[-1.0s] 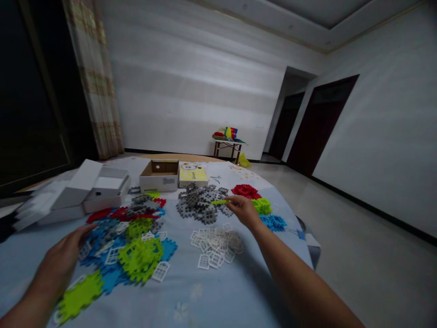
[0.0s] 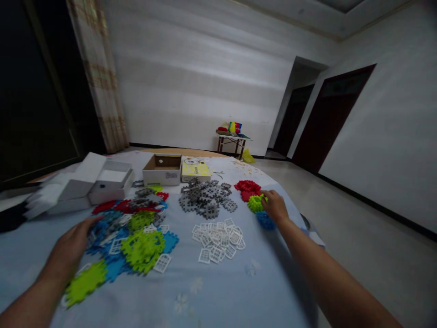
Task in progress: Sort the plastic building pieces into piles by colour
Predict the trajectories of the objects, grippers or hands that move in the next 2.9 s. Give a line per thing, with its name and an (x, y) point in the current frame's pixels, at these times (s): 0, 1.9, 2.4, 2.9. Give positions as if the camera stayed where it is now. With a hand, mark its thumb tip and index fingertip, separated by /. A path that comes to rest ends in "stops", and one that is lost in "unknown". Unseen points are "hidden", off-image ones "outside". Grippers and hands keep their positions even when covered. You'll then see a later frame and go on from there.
solid lime green square tile: (87, 282) (257, 197) stops
right hand: (264, 198)/(260, 192) (262, 190)/(260, 190) (262, 194)/(263, 193) (252, 198)/(253, 194)

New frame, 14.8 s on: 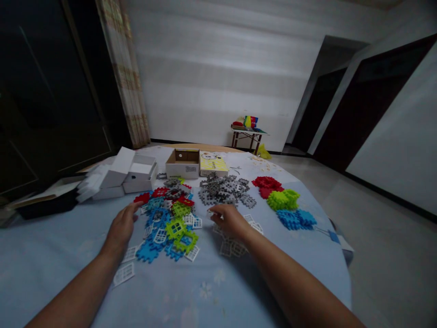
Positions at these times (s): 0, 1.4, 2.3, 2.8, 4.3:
left hand: (134, 204)/(145, 203) (123, 207)/(134, 204) stops
right hand: (214, 218)/(208, 212) (194, 223)/(187, 220) (201, 227)/(194, 218) (234, 206)/(231, 202) (212, 232)/(207, 222)

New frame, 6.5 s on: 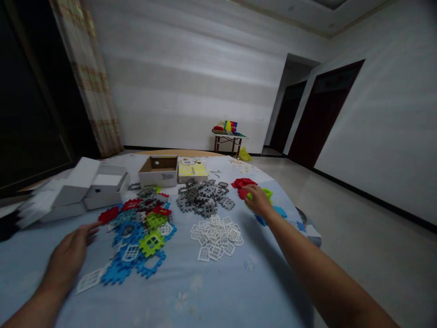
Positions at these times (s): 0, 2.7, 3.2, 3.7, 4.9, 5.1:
lime green four-pane tile: (152, 242) (252, 196) hidden hidden hidden hidden
white window piece: (165, 230) (165, 230) (165, 230) (164, 236) (165, 238) (153, 247)
right hand: (246, 198)/(241, 189) (254, 185)/(250, 183) (168, 239)/(166, 225) (165, 246)/(160, 229) (169, 249)/(161, 236) (159, 253)/(152, 244)

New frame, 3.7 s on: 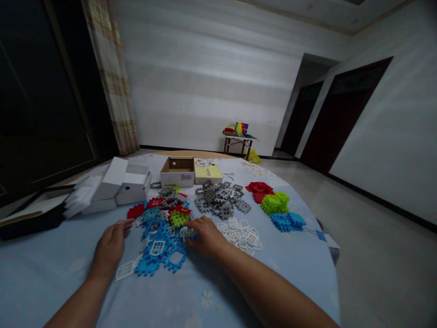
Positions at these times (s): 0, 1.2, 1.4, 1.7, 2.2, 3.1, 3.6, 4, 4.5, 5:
white window piece: (187, 233) (188, 235) (178, 243) (178, 243) (179, 243) (188, 248) hidden hidden hidden hidden
left hand: (123, 222)/(133, 222) (123, 222)/(133, 221) (123, 222)/(133, 221) (124, 222)/(134, 220) (123, 222)/(134, 221) (122, 222)/(132, 222) (124, 222)/(134, 221) (123, 221)/(134, 221) (123, 222)/(135, 221) (132, 222)/(140, 219)
right hand: (189, 243)/(184, 226) (192, 245)/(185, 233) (184, 249)/(177, 239) (183, 252)/(176, 236) (186, 251)/(178, 237) (187, 261)/(188, 243) (234, 216)/(231, 204) (204, 244)/(196, 237) (181, 266)/(174, 253) (245, 218)/(242, 217)

